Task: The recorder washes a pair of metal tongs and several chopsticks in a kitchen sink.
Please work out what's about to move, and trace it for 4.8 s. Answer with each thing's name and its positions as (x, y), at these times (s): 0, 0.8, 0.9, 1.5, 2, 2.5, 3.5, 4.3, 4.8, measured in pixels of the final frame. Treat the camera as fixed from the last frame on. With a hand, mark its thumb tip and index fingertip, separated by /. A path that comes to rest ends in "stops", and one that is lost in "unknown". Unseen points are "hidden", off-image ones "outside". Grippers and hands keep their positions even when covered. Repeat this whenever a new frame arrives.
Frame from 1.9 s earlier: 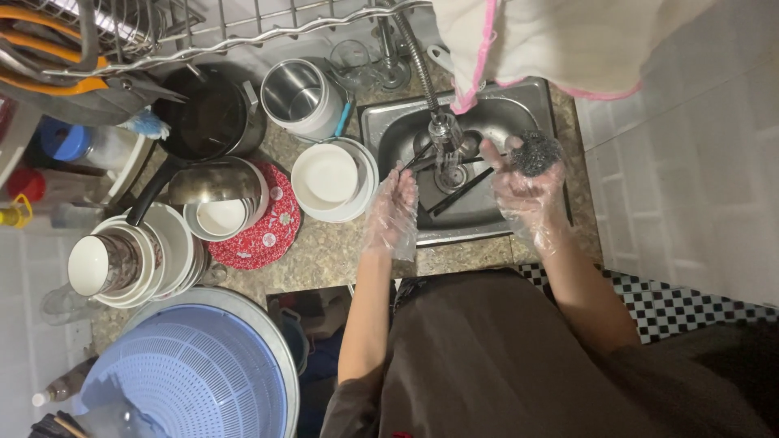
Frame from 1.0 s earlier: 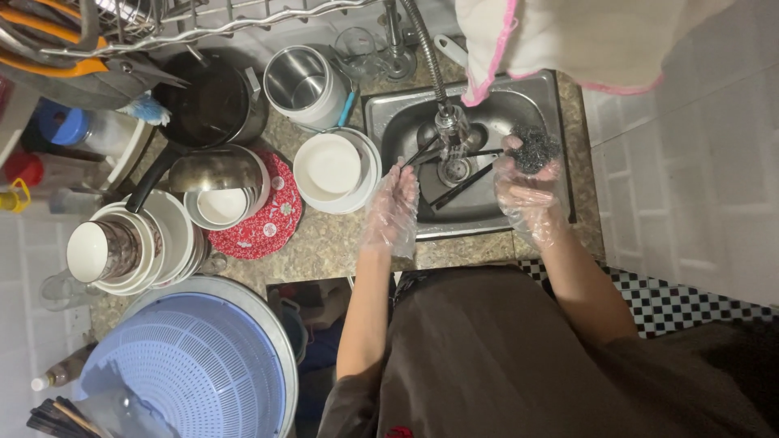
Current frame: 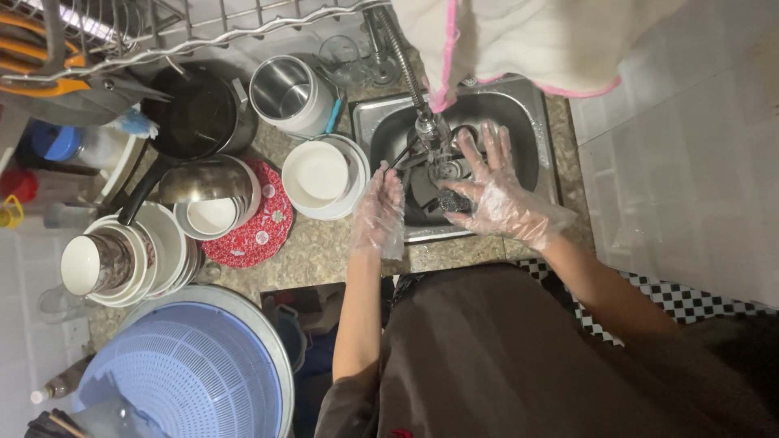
steel wool scrubber: (454, 198) (460, 200) (460, 200) (461, 194) (455, 187) (465, 177) (479, 160) (451, 250) (449, 215)
right hand: (442, 221)/(436, 187) (452, 225)/(443, 170) (451, 228)/(440, 169) (460, 206)/(472, 190) (455, 207)/(457, 182) (451, 193)/(464, 149) (500, 152)/(442, 143) (447, 157)/(451, 144) (442, 232)/(441, 209)

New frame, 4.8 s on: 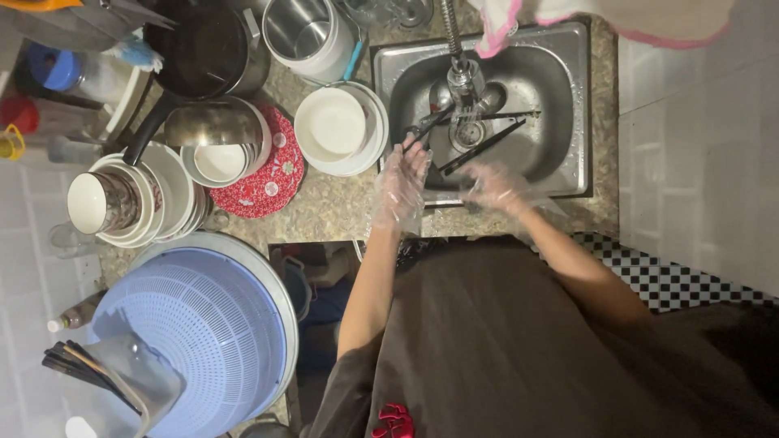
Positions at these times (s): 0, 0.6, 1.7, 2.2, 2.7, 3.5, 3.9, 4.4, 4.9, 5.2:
steel wool scrubber: (471, 182) (474, 130) (488, 114) (493, 117) (497, 107) (498, 123) (498, 109) (490, 116) (463, 136) (554, 64)
black chopstick: (431, 125) (488, 104) (465, 133) (465, 133) (449, 143) (501, 101) (464, 133) (458, 136) (453, 139) (439, 134)
left hand: (396, 146)/(411, 137) (444, 132)/(453, 129) (446, 167)/(454, 162) (439, 161)/(454, 152) (422, 175)/(422, 168) (464, 149)/(455, 124) (443, 162)/(445, 159) (424, 176)/(434, 161) (445, 162)/(457, 166) (412, 167)/(419, 156)
right hand: (461, 199)/(461, 174) (470, 109)/(469, 106) (482, 90)/(484, 85) (498, 81)/(506, 95) (516, 105)/(477, 119) (472, 127)/(474, 117) (490, 89)/(489, 89) (490, 87)/(487, 87) (455, 121)/(466, 101) (576, 38)/(556, 43)

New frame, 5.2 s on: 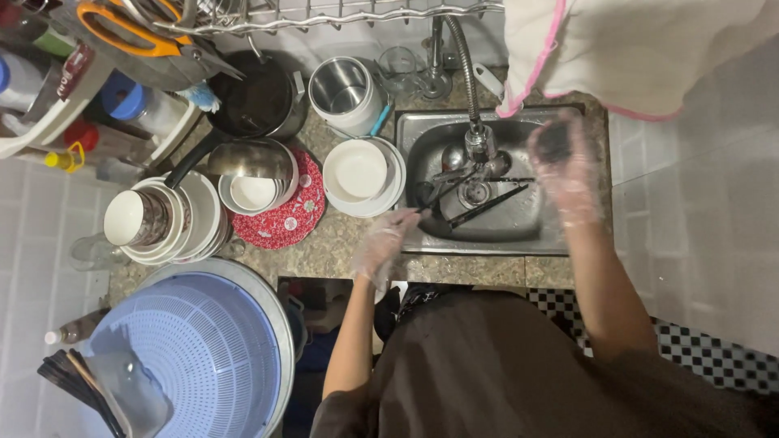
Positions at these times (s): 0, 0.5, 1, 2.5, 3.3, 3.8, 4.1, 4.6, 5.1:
steel wool scrubber: (554, 142) (471, 220) (313, 264) (251, 279) (459, 252) (595, 291) (632, 326) (583, 260) (488, 214)
black chopstick: (448, 190) (406, 223) hidden outside hidden hidden hidden hidden hidden
left hand: (421, 216)/(428, 207) (376, 240)/(373, 236) (307, 280)/(296, 269) outside (444, 239)/(434, 215) (476, 227)/(472, 224) (487, 217)/(483, 217) (461, 216)/(457, 214) (470, 223)/(471, 220)
right hand: (573, 123)/(557, 125) (455, 237)/(453, 210) (311, 280)/(287, 264) (231, 289)/(239, 271) (473, 237)/(459, 232) (586, 281)/(589, 271) (624, 311)/(626, 303) (577, 259)/(575, 243) (494, 208)/(492, 203)

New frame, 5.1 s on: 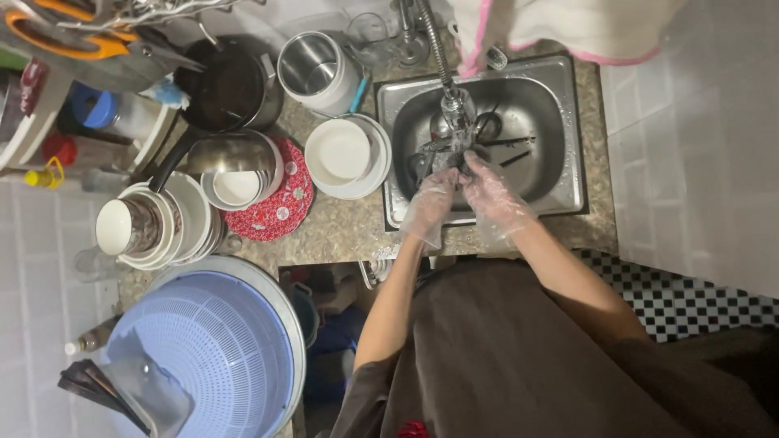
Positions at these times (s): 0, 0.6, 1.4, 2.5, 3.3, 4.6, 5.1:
steel wool scrubber: (464, 163) (464, 150) (452, 146) (445, 163) (439, 154) (466, 118) (456, 148)
black chopstick: (456, 158) (452, 152) (428, 153) (464, 139) (427, 158) (439, 130) (466, 128)
left hand: (449, 176)/(451, 173) (438, 176)/(440, 182) (410, 178)/(410, 183) (422, 177)/(424, 182) (415, 179)/(419, 185) (416, 139)/(424, 143) (433, 149)/(432, 146)
right hand: (468, 156)/(466, 152) (457, 147)/(456, 139) (448, 136)/(449, 135) (448, 160)/(439, 157) (433, 134)/(435, 128) (468, 109)/(473, 103) (448, 165)/(448, 142)

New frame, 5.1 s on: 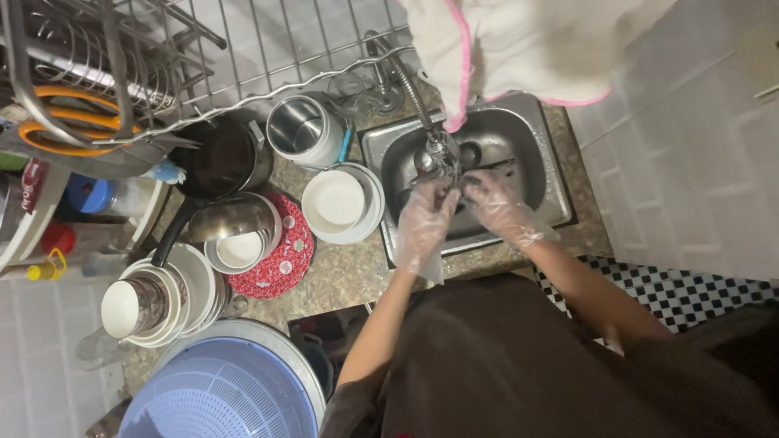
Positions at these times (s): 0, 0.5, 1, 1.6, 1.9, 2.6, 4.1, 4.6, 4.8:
steel wool scrubber: (470, 185) (505, 141) (463, 188) (480, 172) (475, 177) (463, 184) (476, 168) (492, 162) (488, 167)
black chopstick: (482, 168) (465, 174) (467, 168) (460, 196) (458, 202) (451, 209) (460, 168) (512, 140) (498, 147)
left hand: (453, 192)/(450, 188) (428, 211)/(436, 200) (443, 218)/(450, 207) (436, 226)/(448, 216) (446, 233)/(441, 232) (438, 235)/(459, 233) (450, 177)/(442, 176) (456, 180)/(463, 179) (458, 196)/(465, 188)
right hand: (464, 202)/(461, 180) (500, 159)/(488, 146) (467, 176)/(457, 175) (474, 158)/(477, 153) (468, 168)/(464, 167) (461, 173)/(455, 173) (480, 150)/(479, 150) (494, 154)/(500, 145) (488, 157)/(492, 147)

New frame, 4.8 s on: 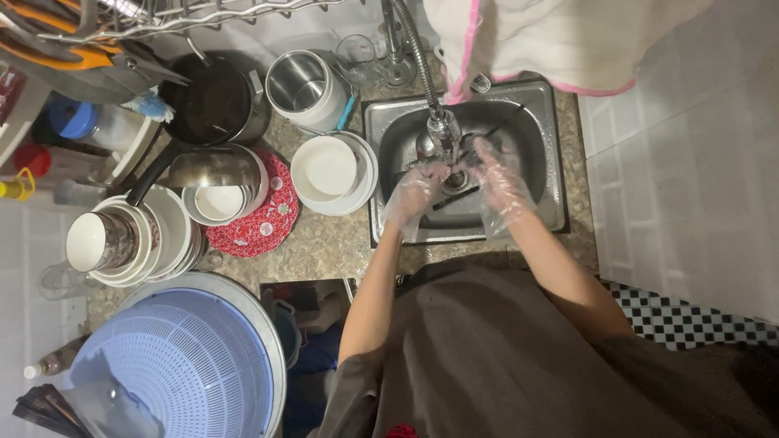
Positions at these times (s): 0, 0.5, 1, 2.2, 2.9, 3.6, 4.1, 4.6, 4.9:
steel wool scrubber: (476, 153) (467, 149) (476, 150) (468, 147) (470, 170) (527, 139) (471, 157) (472, 140) (465, 158)
black chopstick: (489, 134) (444, 165) (450, 168) (444, 153) (477, 163) (457, 167) (462, 151) (448, 166) (433, 182)
left hand: (442, 178)/(450, 171) (423, 189)/(430, 194) (423, 198)/(429, 201) (419, 178)/(427, 171) (457, 180)/(450, 167) (430, 191)/(438, 202) (442, 184)/(448, 183) (426, 198)/(427, 199) (409, 208)/(410, 213)
right hand: (476, 142)/(483, 134) (459, 141)/(459, 136) (476, 135)/(477, 135) (469, 130)/(467, 129) (461, 180)/(465, 156) (507, 148)/(512, 133) (466, 144)/(463, 143) (465, 134)/(469, 130) (459, 147)/(455, 152)

